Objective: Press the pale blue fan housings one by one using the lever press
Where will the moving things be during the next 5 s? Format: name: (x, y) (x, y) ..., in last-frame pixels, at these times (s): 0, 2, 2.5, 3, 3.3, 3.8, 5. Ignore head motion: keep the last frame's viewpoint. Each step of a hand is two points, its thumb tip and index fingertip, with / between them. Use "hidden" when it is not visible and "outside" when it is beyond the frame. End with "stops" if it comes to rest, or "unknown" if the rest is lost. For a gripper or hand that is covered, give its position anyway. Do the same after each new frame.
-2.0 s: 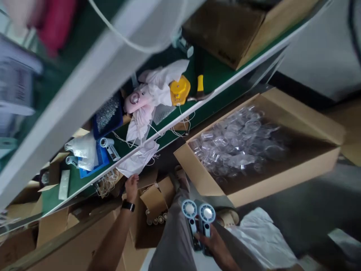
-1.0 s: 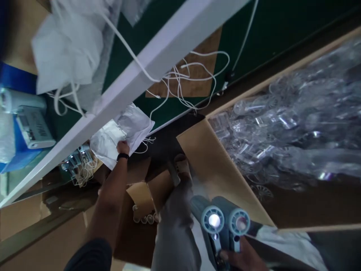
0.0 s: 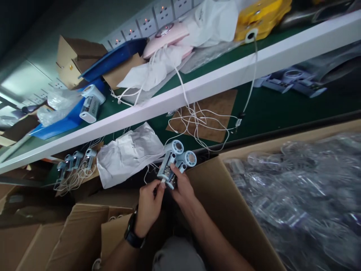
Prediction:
pale blue handheld fan: (170, 158) (175, 153) (163, 135) (168, 136) stops
pale blue handheld fan: (184, 164) (186, 152) (172, 133) (184, 144) (199, 166) (212, 157) (180, 130)
white charging cable: (149, 173) (166, 175) stops
white charging cable: hidden (139, 146) (140, 169) (156, 168) (150, 170) (183, 172) (183, 162)
left hand: (163, 182)/(165, 190) (121, 136)/(123, 140) (130, 161)/(132, 164) (140, 158)/(144, 162) (139, 151)/(148, 158) (199, 182)/(195, 194) (156, 200)/(163, 197)
right hand: (170, 163)/(170, 163) (172, 157)/(178, 156) (171, 134)/(172, 136) (176, 148)/(181, 149) (187, 165)/(192, 170) (205, 150)/(204, 155) (176, 133)/(180, 132)

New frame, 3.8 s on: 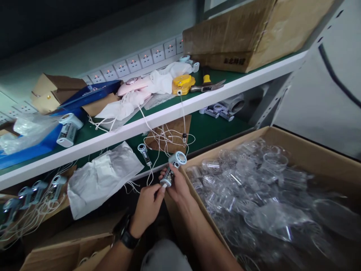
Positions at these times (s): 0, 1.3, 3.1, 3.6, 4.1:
pale blue handheld fan: (173, 167) (153, 148) stops
pale blue handheld fan: hidden hidden (230, 198) (238, 205) (246, 212)
left hand: (164, 188)/(163, 199) (132, 211)/(138, 209) (179, 161)/(176, 161) (176, 170)/(176, 170) (168, 175)/(168, 177)
right hand: (167, 162)/(168, 167) (151, 151)/(154, 150) (218, 205)/(221, 199) unknown

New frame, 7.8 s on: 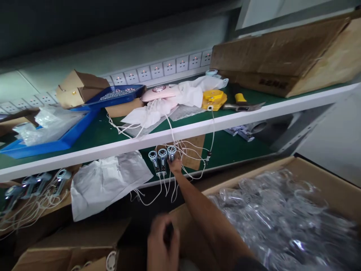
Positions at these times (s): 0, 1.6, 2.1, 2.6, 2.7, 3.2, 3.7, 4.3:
pale blue handheld fan: (171, 156) hidden (208, 193) (234, 211) (227, 216) (213, 211) (216, 208) (214, 203)
white charging cable: (174, 195) (176, 199) (192, 205) (197, 219) (196, 218) (182, 212) (176, 212) (178, 212)
left hand: (173, 225)/(177, 214) (175, 189)/(178, 188) (197, 222)/(189, 229) (201, 241)/(196, 257) (202, 245)/(200, 263) (198, 240)/(201, 253) (192, 234)/(195, 235) (195, 230)/(194, 233)

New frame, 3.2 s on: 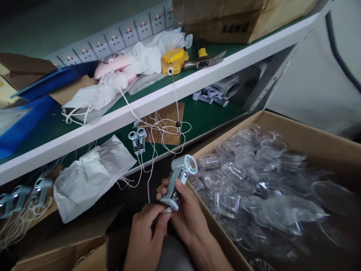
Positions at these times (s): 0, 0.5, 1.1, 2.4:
pale blue handheld fan: (179, 179) (183, 176) (183, 171) (180, 172)
white charging cable: (149, 188) (142, 190) stops
left hand: (166, 210)/(172, 219) (163, 205)/(167, 205) (164, 201)/(166, 203) (163, 204)/(166, 201)
right hand: (174, 180)/(170, 178) (174, 177)/(173, 178) (168, 177)/(173, 177) (166, 179)/(172, 175)

